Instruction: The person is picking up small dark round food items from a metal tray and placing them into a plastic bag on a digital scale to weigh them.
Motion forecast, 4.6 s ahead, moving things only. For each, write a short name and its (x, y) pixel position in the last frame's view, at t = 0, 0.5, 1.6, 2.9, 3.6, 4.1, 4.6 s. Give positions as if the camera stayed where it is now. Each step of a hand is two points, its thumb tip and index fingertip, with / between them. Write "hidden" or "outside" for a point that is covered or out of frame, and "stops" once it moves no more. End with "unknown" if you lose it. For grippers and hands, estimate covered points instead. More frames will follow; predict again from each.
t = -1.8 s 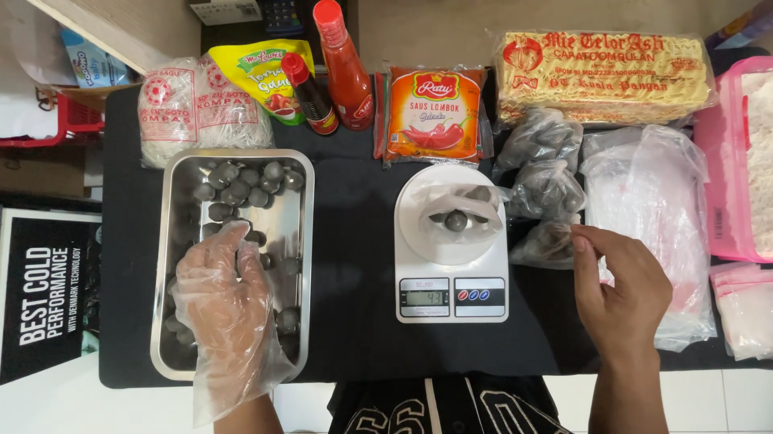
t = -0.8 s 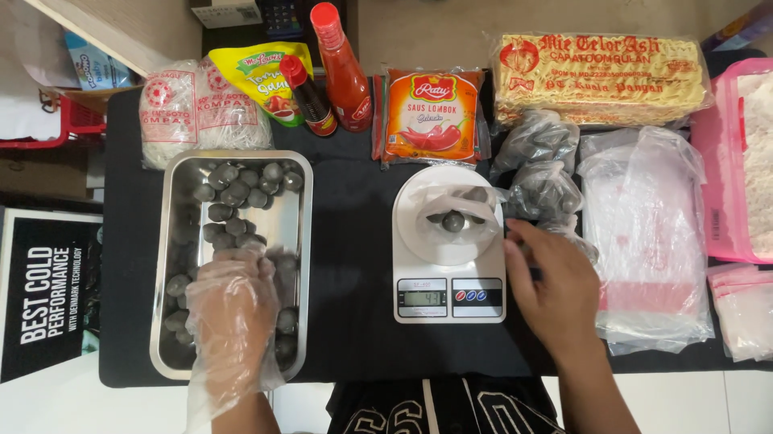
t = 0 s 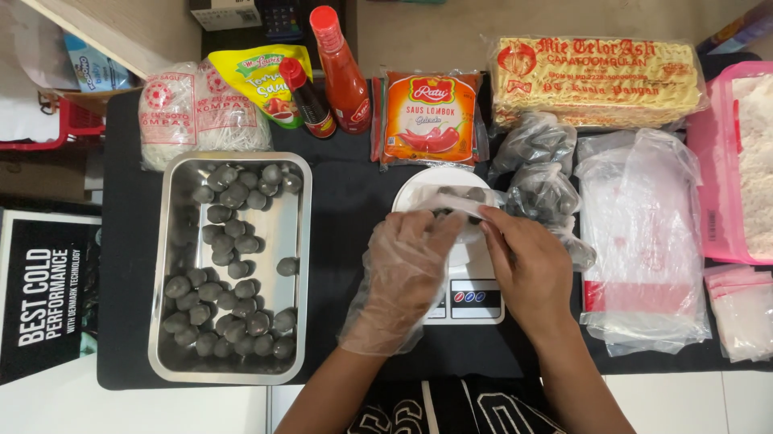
left hand: (453, 228)/(456, 223) (404, 229)/(436, 208) (253, 281)/(233, 258) (449, 239)/(460, 219) (460, 227)/(459, 218) (469, 242)/(463, 224) (456, 210)/(437, 212)
right hand: (485, 226)/(480, 207) (489, 223)/(486, 206) (557, 253)/(549, 239) (475, 200)/(474, 191) (471, 206)/(469, 196) (472, 205)/(469, 191) (478, 206)/(469, 196)

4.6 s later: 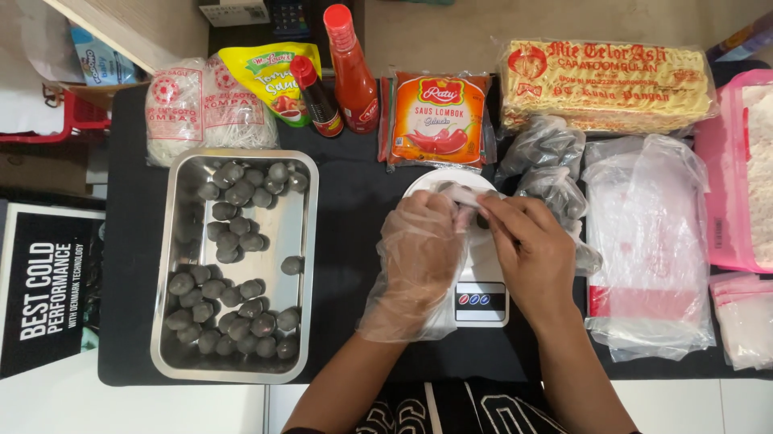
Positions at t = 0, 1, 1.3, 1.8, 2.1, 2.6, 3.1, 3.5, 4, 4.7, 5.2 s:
clear plastic bag of dark balls: (464, 200) (464, 214) stops
small dark food ball: (231, 297) (231, 297) hidden hidden hidden (230, 297) (300, 276) (368, 254) (477, 220) hidden hidden
left hand: (464, 212)/(445, 214) (409, 245)/(404, 223) (299, 260)/(291, 270) (223, 298)/(225, 274) (237, 291)/(228, 283) (231, 291)/(227, 287) (328, 273)/(323, 249) (474, 241)/(476, 232) (458, 223)/(456, 205) (462, 230)/(448, 185) (435, 220)/(431, 212)
right hand: (488, 209)/(479, 199) (497, 215)/(494, 205) (524, 232)/(519, 220) (548, 273)/(539, 259) (545, 272)/(537, 258) (534, 258)/(529, 245) (501, 236)/(511, 200) (495, 229)/(500, 198) (502, 233)/(506, 204) (502, 234)/(503, 208) (496, 229)/(489, 206)

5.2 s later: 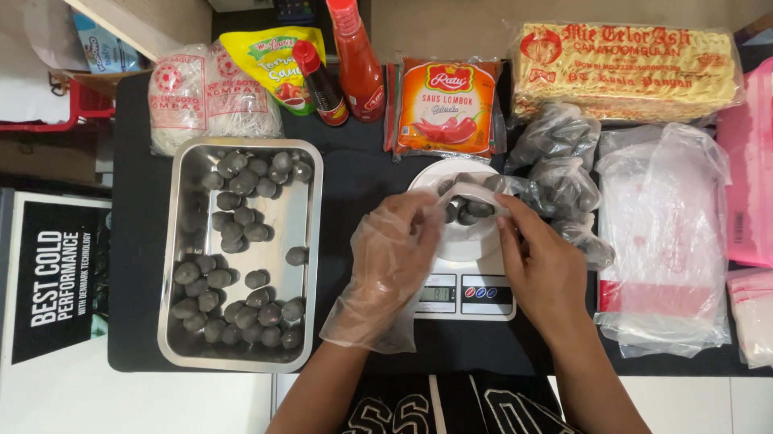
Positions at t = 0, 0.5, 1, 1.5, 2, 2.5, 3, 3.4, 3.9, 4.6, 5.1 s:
small dark food ball: (296, 256) (296, 256) (296, 256) (296, 256) (295, 255) (297, 250) (388, 226) (455, 208) stops
left hand: (441, 211)/(437, 204) (433, 217)/(429, 214) (313, 229)/(302, 220) (268, 243)/(250, 226) (292, 258)/(300, 250) (311, 245)/(305, 230) (463, 221)/(466, 217) (457, 222)/(444, 191) (456, 227)/(446, 189) (265, 251)/(238, 228) (263, 287)/(239, 274)
right hand: (504, 221)/(497, 198) (500, 226)/(496, 203) (593, 241)/(590, 222) (590, 247)/(587, 230) (588, 250)/(584, 232) (507, 259)/(530, 214) (488, 236)/(535, 181) (494, 232)/(503, 198) (495, 232)/(505, 200) (598, 262)/(593, 243) (594, 261)/(591, 242)

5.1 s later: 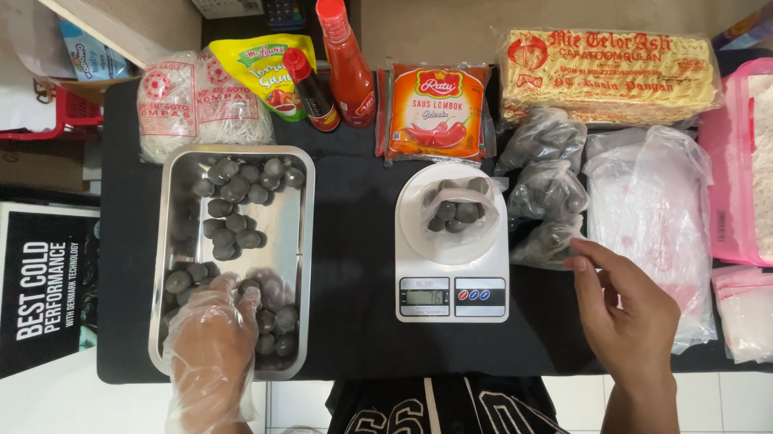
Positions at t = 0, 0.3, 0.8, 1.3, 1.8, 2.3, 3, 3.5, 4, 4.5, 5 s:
small dark food ball: (247, 303) (247, 302) (248, 279) hidden hidden hidden hidden hidden hidden hidden hidden
left hand: (255, 294)/(231, 281) (260, 295)/(234, 270) (258, 271)/(241, 266) (457, 226)/(470, 206) (466, 189)/(454, 177) (470, 200)/(449, 176) (394, 212)/(398, 191) (228, 236)/(222, 225) (231, 259)/(198, 237) (249, 286)/(212, 286) (254, 278)/(232, 293)
right hand: (581, 262)/(578, 243) (577, 261)/(572, 244) (514, 238)/(514, 217) (482, 198)/(481, 189) (487, 195)/(481, 186) (493, 198)/(486, 187) (527, 224)/(527, 201) (655, 242)/(646, 235) (625, 249)/(617, 237) (616, 249)/(608, 238) (508, 239)/(514, 215)

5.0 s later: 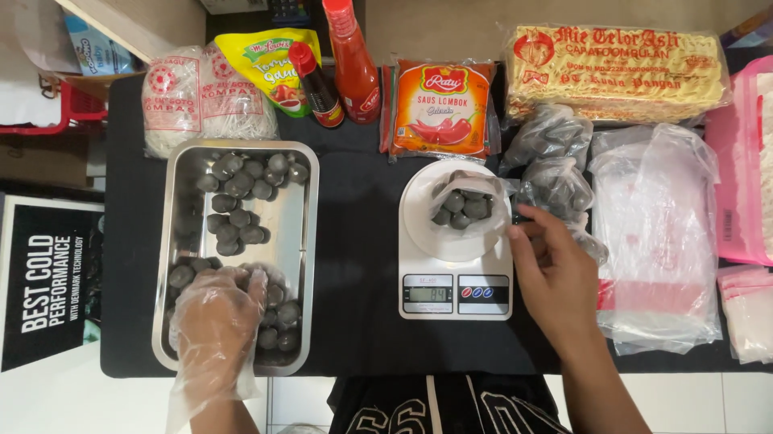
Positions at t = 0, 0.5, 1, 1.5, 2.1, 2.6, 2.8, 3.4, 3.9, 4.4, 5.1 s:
clear plastic bag of dark balls: (465, 205) (462, 203) (477, 197) (476, 192) (479, 201) (464, 191) (466, 201) stops
small dark food ball: (244, 281) (381, 243) (496, 214) hidden hidden hidden hidden hidden hidden hidden hidden
left hand: (259, 272)/(236, 287) (409, 252)/(401, 226) (498, 215)/(500, 199) (483, 220)/(498, 203) (454, 214)/(442, 194) (434, 197)/(433, 197) (439, 212)/(435, 209) (399, 216)/(392, 189) (319, 210)/(300, 185) (286, 220)/(274, 196) (238, 237)/(215, 231)
right hand: (514, 233)/(520, 209) (502, 212)/(501, 200) (516, 206)/(507, 197) (520, 207)/(513, 200) (525, 204)/(519, 197) (503, 204)/(506, 195) (502, 219)/(510, 206) (543, 218)/(549, 201) (587, 232)/(580, 219) (587, 230)/(579, 221) (513, 249)/(506, 236)

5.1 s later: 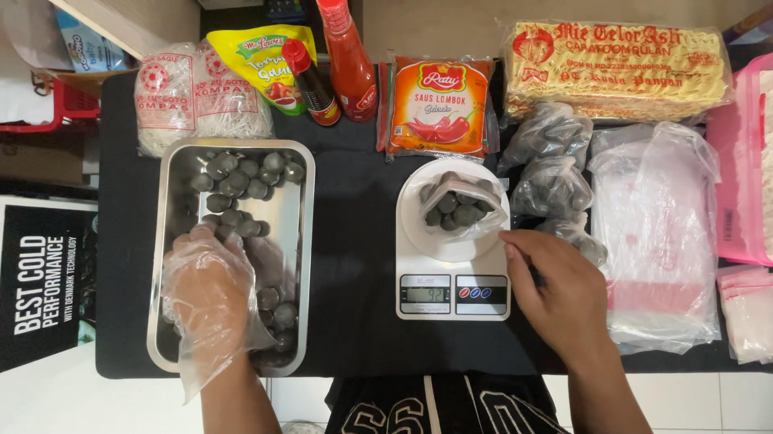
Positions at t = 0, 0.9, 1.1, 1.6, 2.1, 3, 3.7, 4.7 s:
left hand: (232, 236)/(208, 231) (248, 202)/(248, 198) (261, 198)/(247, 198) (255, 192)/(248, 176) (248, 307)/(193, 280) (250, 339)/(237, 296) (246, 228)/(250, 223) (273, 323)/(240, 302)
right hand: (510, 250)/(503, 236) (507, 250)/(498, 238) (515, 250)/(503, 240) (524, 248)/(514, 239) (529, 253)/(522, 244) (526, 252)/(517, 243) (526, 251)/(518, 242) (516, 251)/(508, 243)

